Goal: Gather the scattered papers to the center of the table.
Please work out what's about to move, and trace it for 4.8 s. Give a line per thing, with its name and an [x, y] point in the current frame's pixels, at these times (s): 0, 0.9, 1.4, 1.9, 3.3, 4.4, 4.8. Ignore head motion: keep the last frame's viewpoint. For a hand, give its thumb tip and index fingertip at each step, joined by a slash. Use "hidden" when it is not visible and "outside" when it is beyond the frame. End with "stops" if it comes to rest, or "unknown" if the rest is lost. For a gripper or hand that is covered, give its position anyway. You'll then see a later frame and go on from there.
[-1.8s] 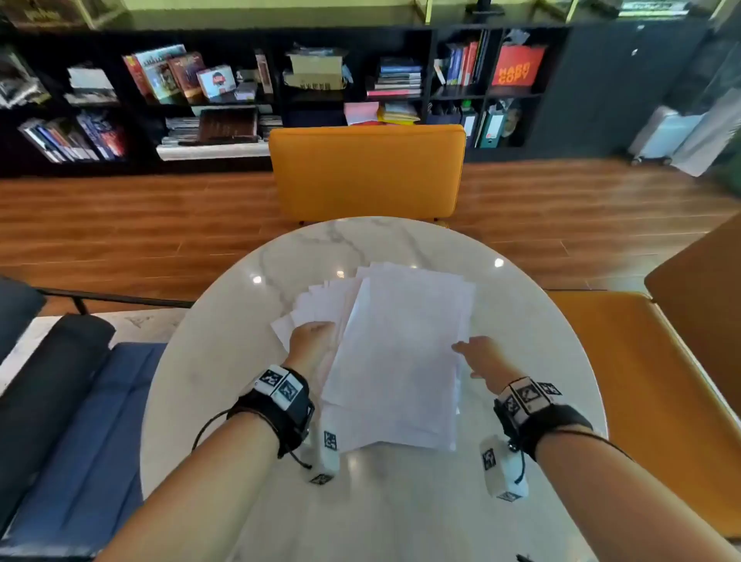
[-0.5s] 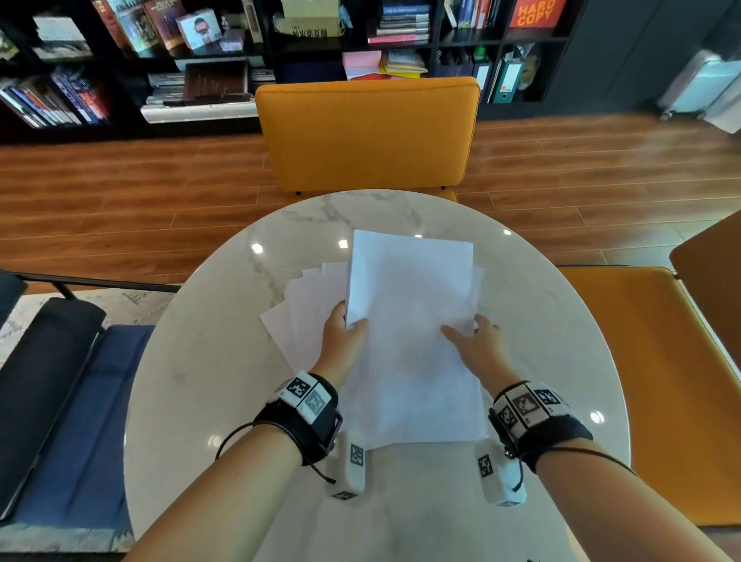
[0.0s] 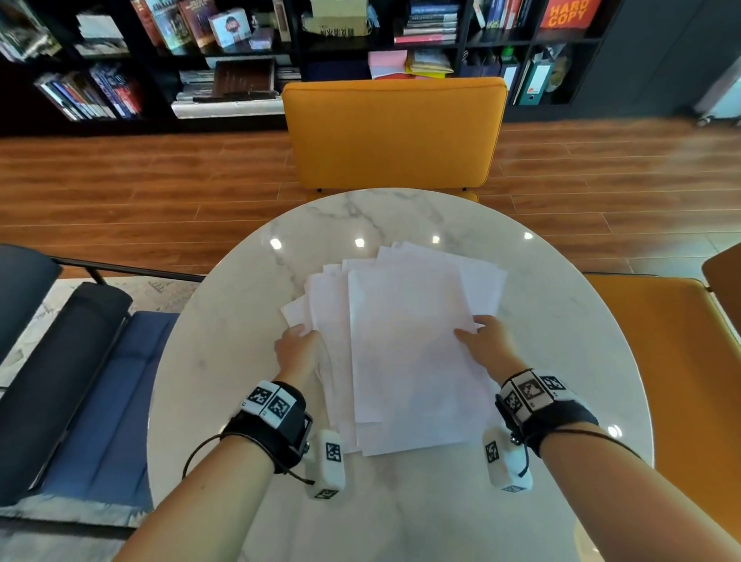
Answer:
stack of white papers: [403, 348] [387, 351] [383, 347] [428, 344] [425, 321] [383, 346] [382, 350]
left hand: [318, 334]/[306, 328] [335, 330]/[326, 314] [337, 321]/[327, 304] [343, 316]/[344, 305] [374, 323]/[374, 307] [339, 322]/[333, 322] [330, 326]/[336, 330]
right hand: [454, 331]/[469, 321] [428, 332]/[443, 323] [412, 333]/[425, 315] [485, 349]/[494, 338] [466, 327]/[477, 322] [420, 325]/[426, 327] [415, 323]/[429, 318]

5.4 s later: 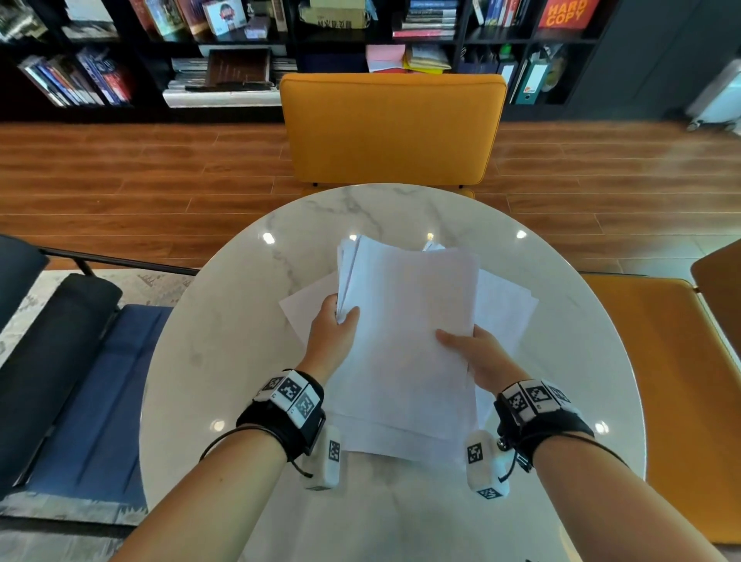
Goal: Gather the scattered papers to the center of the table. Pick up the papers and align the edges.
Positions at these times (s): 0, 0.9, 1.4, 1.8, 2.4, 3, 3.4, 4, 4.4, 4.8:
stack of white papers: [405, 345] [455, 360] [447, 351] [447, 352] [427, 355] [394, 366] [380, 370] [385, 335] [385, 229] [396, 268]
left hand: [354, 307]/[353, 304] [385, 311]/[380, 309] [401, 319]/[395, 313] [401, 324]/[412, 304] [373, 355]/[368, 336] [335, 330]/[324, 330] [331, 316]/[331, 315] [328, 304]/[328, 295] [314, 238]/[296, 220] [313, 259]/[304, 243]
right hand: [436, 334]/[436, 329] [501, 359]/[519, 357] [486, 349]/[500, 356] [489, 341]/[493, 351] [473, 326]/[481, 318] [435, 317]/[452, 314] [417, 320]/[430, 302] [421, 305]/[424, 291] [436, 248]/[445, 233] [448, 264]/[460, 248]

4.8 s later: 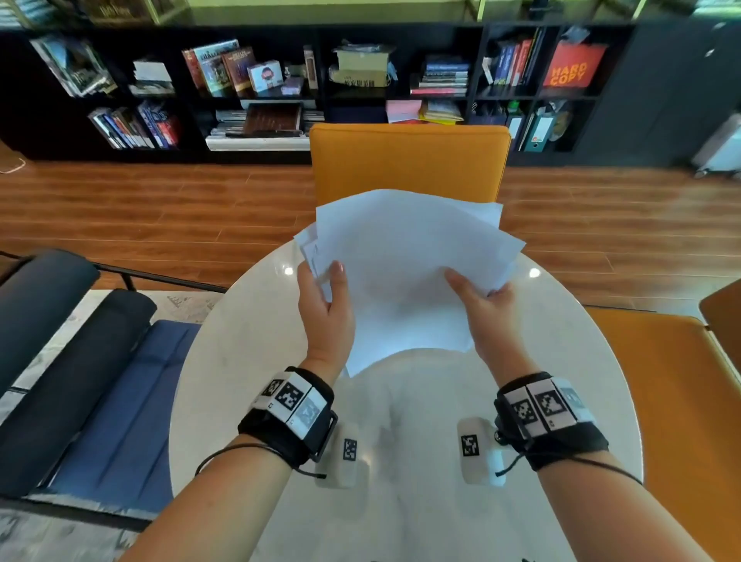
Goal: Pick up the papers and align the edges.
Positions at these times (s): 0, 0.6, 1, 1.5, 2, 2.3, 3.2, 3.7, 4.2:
stack of white papers: [403, 276] [411, 310] [411, 322] [406, 322] [407, 319] [402, 322] [403, 331] [406, 320] [405, 300]
left hand: [336, 265]/[329, 252] [350, 286]/[332, 266] [351, 287]/[304, 246] [336, 289]/[325, 256] [340, 291]/[334, 284] [336, 300]/[334, 299] [335, 297]/[332, 266] [332, 308]/[335, 313] [354, 280]/[357, 274]
right hand: [447, 275]/[457, 262] [445, 296]/[460, 275] [446, 295]/[474, 269] [446, 302]/[462, 278] [443, 308]/[458, 287] [441, 317]/[452, 298] [458, 291]/[467, 260] [448, 308]/[456, 295] [459, 279]/[531, 213]

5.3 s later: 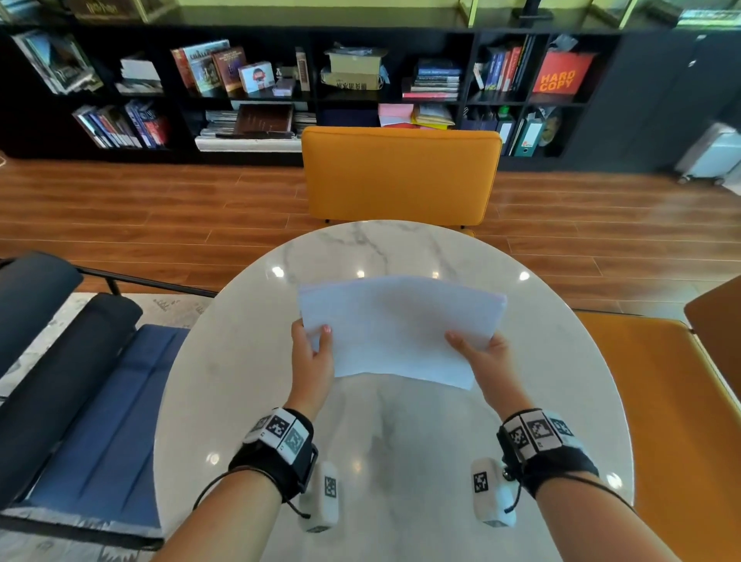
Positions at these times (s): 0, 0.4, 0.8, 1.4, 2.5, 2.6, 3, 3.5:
stack of white papers: [401, 328] [401, 331] [390, 286] [402, 301] [400, 304] [402, 306] [396, 280] [400, 304]
left hand: [326, 324]/[320, 314] [322, 319]/[318, 309] [354, 251]/[363, 252] [341, 272]/[338, 266] [350, 325]/[334, 311] [346, 321]/[333, 305] [339, 292]/[335, 277] [342, 326]/[319, 310]
right hand: [445, 333]/[451, 322] [451, 336]/[458, 326] [430, 284]/[449, 231] [448, 285]/[449, 272] [429, 335]/[432, 327] [433, 334]/[435, 328] [446, 322]/[448, 311] [442, 353]/[441, 335]

